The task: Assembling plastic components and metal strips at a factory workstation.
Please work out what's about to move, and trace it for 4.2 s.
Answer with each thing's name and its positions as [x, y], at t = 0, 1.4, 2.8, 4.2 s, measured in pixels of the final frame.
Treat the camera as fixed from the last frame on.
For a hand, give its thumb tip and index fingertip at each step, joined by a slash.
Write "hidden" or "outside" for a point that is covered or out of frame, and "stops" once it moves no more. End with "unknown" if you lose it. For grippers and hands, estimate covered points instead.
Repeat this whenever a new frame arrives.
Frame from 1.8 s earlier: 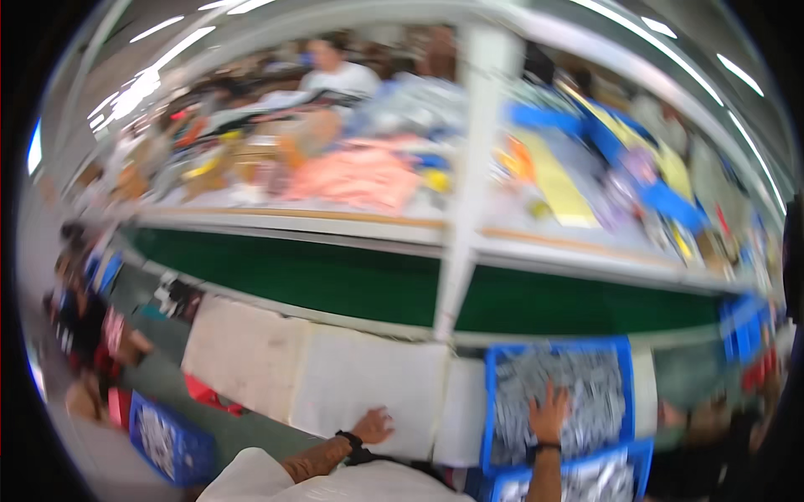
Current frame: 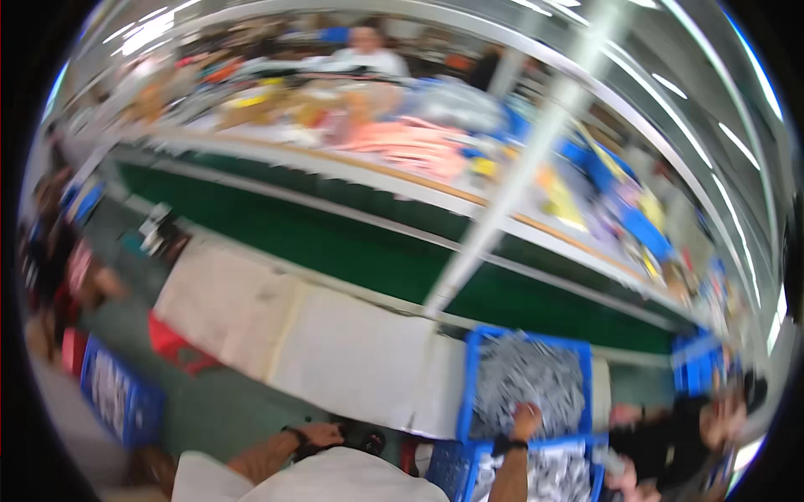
white handheld fan: hidden [529, 454] [405, 388] [417, 380]
grey cover strip: hidden hidden [436, 413] [446, 395]
left hand: [347, 439]/[340, 439] [416, 432]/[417, 430] [419, 413]/[420, 401] [425, 399]/[424, 388]
right hand: [525, 403]/[530, 399] [518, 469]/[523, 465] [431, 413]/[433, 409] [447, 407]/[453, 399]

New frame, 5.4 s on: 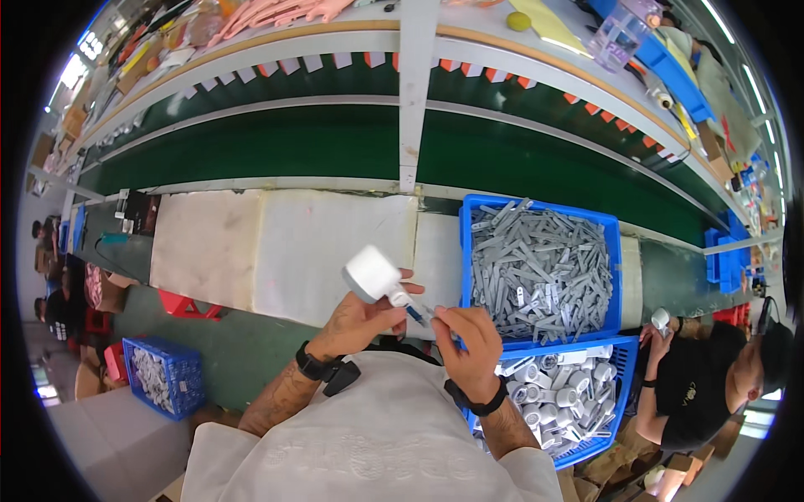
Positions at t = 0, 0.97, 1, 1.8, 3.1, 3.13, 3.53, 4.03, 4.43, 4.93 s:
white handheld fan: [391, 290] [408, 301] [415, 305] [394, 270] [401, 285] [406, 284] [408, 283] [410, 292] [407, 314] [389, 258]
grey cover strip: [431, 314] hidden hidden [418, 307] [474, 295] [471, 296] [423, 308] [424, 312] [417, 348] [413, 291]
left hand: [398, 308]/[405, 274] [412, 334]/[416, 320] [417, 338]/[420, 327] [401, 288]/[406, 277] [400, 303]/[408, 279] [404, 304]/[412, 279] [411, 306]/[415, 280] [415, 320]/[417, 291] [402, 341]/[409, 314] [400, 288]/[404, 261]
right hand: [441, 320]/[445, 309] [410, 325]/[413, 294] [413, 326]/[413, 299] [410, 321]/[421, 295] [470, 309]/[477, 293] [456, 319]/[463, 299] [429, 324]/[428, 301] [418, 325]/[432, 289] [407, 330]/[405, 299] [416, 309]/[425, 280]

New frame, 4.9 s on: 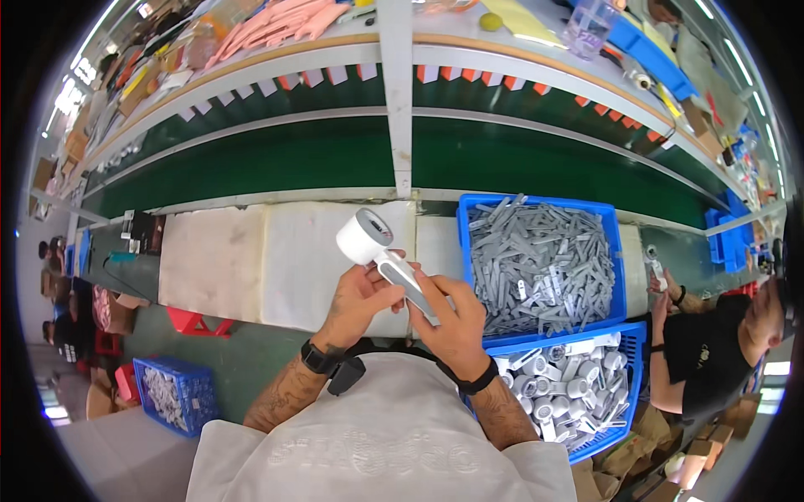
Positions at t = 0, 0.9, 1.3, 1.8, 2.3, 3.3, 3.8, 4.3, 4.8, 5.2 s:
white handheld fan: [384, 257] [376, 285] [371, 280] [375, 286] [369, 295] [370, 345] [368, 346] [371, 345] [377, 337] [374, 337]
grey cover strip: [410, 286] [403, 298] [400, 303] [405, 315] hidden hidden hidden hidden hidden hidden
left hand: [397, 284]/[400, 259] [398, 321]/[393, 277] [379, 296]/[390, 280] [393, 309]/[389, 279] [384, 320]/[382, 284] [383, 358]/[375, 355] [383, 355]/[375, 354] [389, 353]/[378, 355] [392, 347]/[381, 348] [391, 348]/[382, 347]
right hand: [414, 304]/[420, 275] [401, 323]/[407, 293] [403, 321]/[405, 294] [400, 327]/[413, 293] [395, 324]/[399, 300] [347, 301]/[359, 309] [345, 302]/[356, 311] [345, 309]/[358, 317] [351, 301]/[365, 310] [350, 299]/[363, 308]

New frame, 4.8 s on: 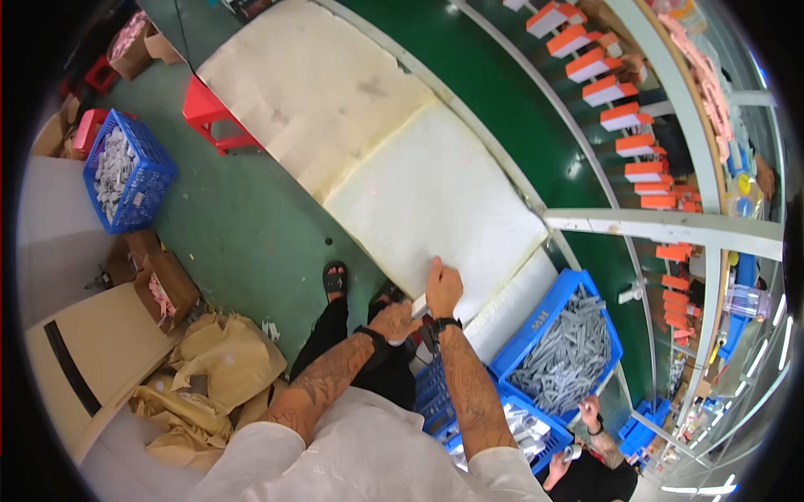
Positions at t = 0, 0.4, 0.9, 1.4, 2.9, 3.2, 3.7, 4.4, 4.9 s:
white handheld fan: [420, 305] [417, 303] [411, 299] [416, 308] [454, 349] [515, 360] [604, 359] [578, 321] [579, 334]
grey cover strip: hidden hidden hidden hidden [447, 327] [467, 348] [528, 341] hidden hidden
left hand: [421, 322]/[406, 311] [422, 324]/[408, 312] [412, 323]/[401, 307] [424, 329]/[412, 331] [416, 334]/[428, 307] [469, 344]/[476, 344] [531, 334]/[532, 326] [515, 311]/[511, 300] [513, 309]/[504, 304]
right hand: [435, 260]/[433, 275] [435, 258]/[432, 272] [420, 293]/[426, 291] [435, 263]/[433, 275] [429, 360]/[458, 336] [462, 371]/[487, 360] [516, 368]/[552, 352] [489, 323]/[494, 318] [503, 324]/[485, 317]

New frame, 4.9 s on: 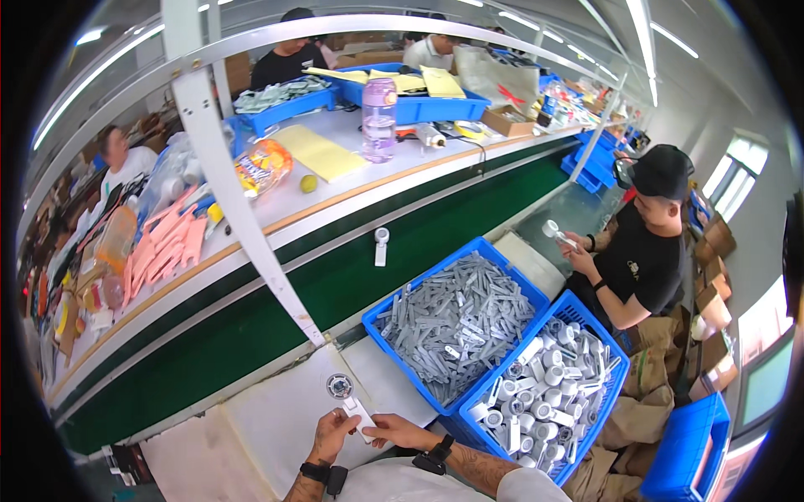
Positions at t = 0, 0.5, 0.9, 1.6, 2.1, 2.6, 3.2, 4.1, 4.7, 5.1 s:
white handheld fan: [349, 404] [361, 395] [359, 396] [361, 393] [338, 351] [329, 307] [309, 289] stops
white handheld fan: hidden hidden hidden hidden hidden hidden hidden [483, 399] [342, 421] [347, 403]
left hand: [356, 419]/[354, 422] [361, 411]/[366, 400] [362, 411]/[366, 404] [333, 419]/[338, 423] [326, 467]/[329, 469] [334, 476]/[332, 475] [339, 441]/[342, 442] [437, 415]/[438, 387] [329, 422]/[349, 422] [351, 411]/[349, 395]
right hand: [365, 430]/[364, 435] [382, 419]/[373, 427] [374, 426]/[375, 431] [366, 411]/[372, 419] [341, 358]/[345, 369] [341, 342]/[337, 338] [465, 338]/[466, 335] [515, 413]/[491, 394] [450, 354]/[454, 349] [455, 348]/[457, 343]

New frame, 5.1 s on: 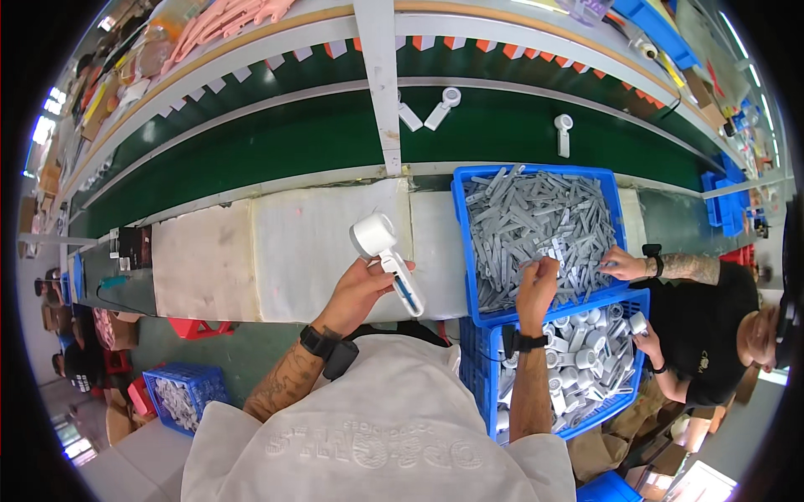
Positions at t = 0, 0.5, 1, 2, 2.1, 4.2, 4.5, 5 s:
white handheld fan: [388, 260] [393, 259] [393, 259] [413, 273] [413, 272] [411, 287] [406, 273] [373, 246]
grey cover strip: hidden [418, 281] [424, 288] [440, 301] [439, 301] [425, 319] [418, 305] [402, 271]
left hand: [387, 272]/[396, 250] [398, 275]/[399, 250] [400, 273]/[393, 247] [416, 296]/[418, 262] [416, 297]/[418, 262] [413, 310]/[416, 283] [411, 295]/[412, 268] [388, 263]/[387, 241]
right hand: [532, 263]/[537, 259] [425, 315]/[416, 285] [426, 316]/[428, 289] [438, 303]/[439, 289] [437, 304]/[438, 290] [405, 298]/[402, 272] [400, 294]/[402, 263] [394, 279]/[394, 250]

